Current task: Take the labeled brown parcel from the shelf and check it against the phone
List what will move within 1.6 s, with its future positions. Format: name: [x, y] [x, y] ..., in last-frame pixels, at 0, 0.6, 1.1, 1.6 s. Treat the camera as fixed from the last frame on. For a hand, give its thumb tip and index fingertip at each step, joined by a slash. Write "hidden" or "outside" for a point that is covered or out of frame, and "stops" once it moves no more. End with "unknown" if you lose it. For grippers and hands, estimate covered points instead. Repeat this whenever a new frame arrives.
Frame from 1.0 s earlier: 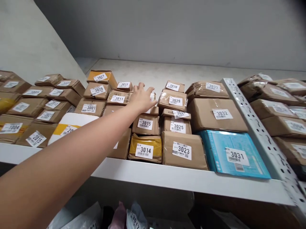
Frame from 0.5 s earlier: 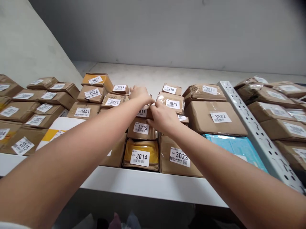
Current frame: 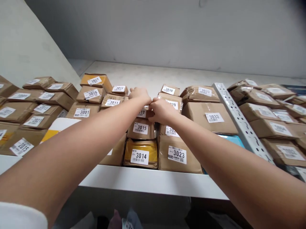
brown cardboard parcel labeled 3017: [144, 113] [143, 109] [146, 105] [151, 104]
small taped brown parcel: [145, 102] [145, 97] [146, 94] hidden
left hand: [149, 103]/[143, 96] [152, 102]/[146, 96] [149, 95]/[144, 91] [146, 99]/[145, 97]
right hand: [151, 118]/[150, 113] [150, 115]/[150, 106] [152, 114]/[155, 103] [153, 115]/[163, 98]

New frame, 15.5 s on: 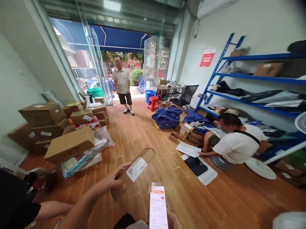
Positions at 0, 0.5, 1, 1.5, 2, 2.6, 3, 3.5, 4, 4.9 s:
brown cardboard parcel labeled 3017: [134, 172] [147, 129] [152, 112] [156, 109] [157, 109] [157, 109] [158, 109] [158, 111] stops
smartphone with lit screen: hidden hidden [165, 113] [169, 109] [169, 108] [169, 108] [170, 110] [172, 109] [171, 109] [169, 108]
left hand: [122, 187]/[132, 166] [141, 131]/[147, 127] [148, 111]/[153, 111] [153, 108]/[156, 108] [154, 108]/[157, 108] [153, 109]/[156, 108] [153, 112]/[156, 106] [152, 113]/[155, 108] stops

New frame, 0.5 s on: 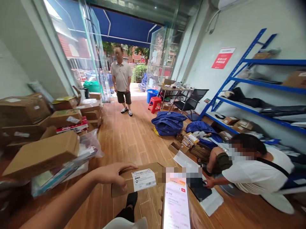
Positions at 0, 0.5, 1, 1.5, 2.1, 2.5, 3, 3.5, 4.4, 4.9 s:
brown cardboard parcel labeled 3017: [139, 179] [150, 135] [158, 129] [160, 129] [159, 129] [161, 129] [161, 131] [160, 131] [157, 130] [155, 130]
smartphone with lit screen: hidden [172, 142] [179, 132] [179, 130] [179, 131] [180, 134] [183, 133] [182, 133] [179, 131] [178, 132]
left hand: [125, 187]/[139, 169] [144, 134]/[153, 131] [153, 129]/[158, 126] [155, 129]/[160, 126] [154, 130]/[159, 125] [152, 134]/[159, 123] [151, 137]/[157, 125] [150, 136]/[156, 124] [149, 134]/[153, 123] [146, 135]/[150, 124]

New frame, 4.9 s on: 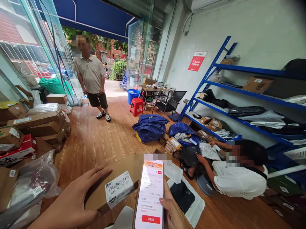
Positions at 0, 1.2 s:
brown cardboard parcel labeled 3017: [115, 185] [102, 182]
smartphone with lit screen: [151, 194] [137, 189]
left hand: [90, 211]/[108, 170] [80, 206]/[92, 173]
right hand: [161, 197]/[156, 174] [148, 166]/[136, 167]

